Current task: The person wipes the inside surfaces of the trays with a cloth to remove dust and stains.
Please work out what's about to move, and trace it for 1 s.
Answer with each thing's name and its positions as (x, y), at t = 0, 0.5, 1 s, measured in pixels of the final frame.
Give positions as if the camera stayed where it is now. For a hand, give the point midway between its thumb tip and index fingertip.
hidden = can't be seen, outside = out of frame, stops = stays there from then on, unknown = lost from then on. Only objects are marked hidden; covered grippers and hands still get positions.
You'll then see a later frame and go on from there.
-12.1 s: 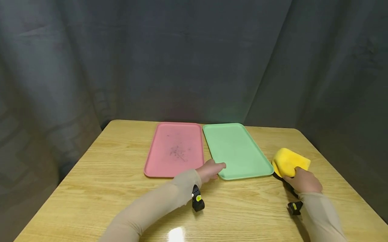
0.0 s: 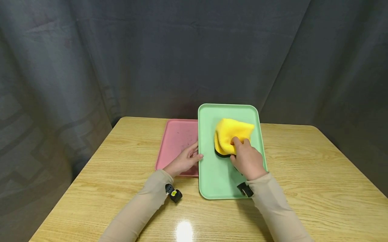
yellow cloth with black trim: (232, 137) (241, 136) (246, 135)
right hand: (236, 150) (246, 150) (251, 149)

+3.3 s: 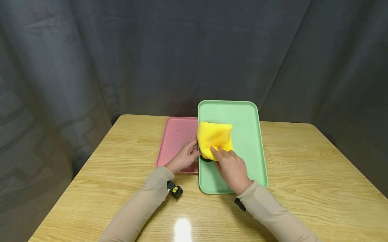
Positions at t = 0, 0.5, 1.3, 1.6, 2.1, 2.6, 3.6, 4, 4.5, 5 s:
yellow cloth with black trim: (215, 141) (215, 141) (224, 140) (231, 140) (240, 140) (247, 140) (241, 140) (232, 142) (223, 145) (217, 146)
right hand: (216, 156) (217, 156) (229, 155) (235, 155) (243, 155) (251, 155) (242, 156) (234, 157) (225, 160) (217, 162)

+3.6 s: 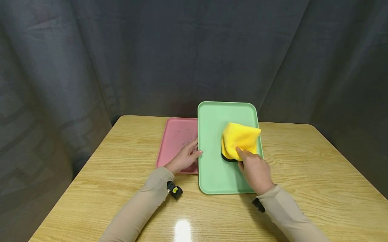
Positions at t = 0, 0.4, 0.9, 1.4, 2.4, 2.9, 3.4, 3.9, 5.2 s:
yellow cloth with black trim: (239, 141) (231, 142) (222, 145) (216, 147) (220, 148) (229, 148) (241, 147) (246, 147) (225, 150)
right hand: (241, 157) (233, 157) (224, 160) (216, 163) (223, 163) (233, 163) (245, 162) (250, 162) (228, 166)

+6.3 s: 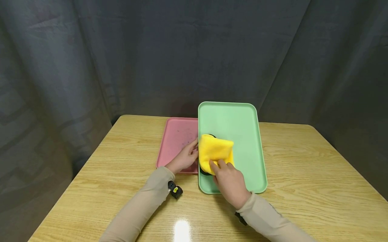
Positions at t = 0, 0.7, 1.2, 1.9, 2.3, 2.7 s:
yellow cloth with black trim: (216, 154) (218, 154) (227, 154) (240, 153) (249, 152) (247, 153)
right hand: (215, 171) (221, 170) (230, 170) (244, 168) (251, 168) (247, 169)

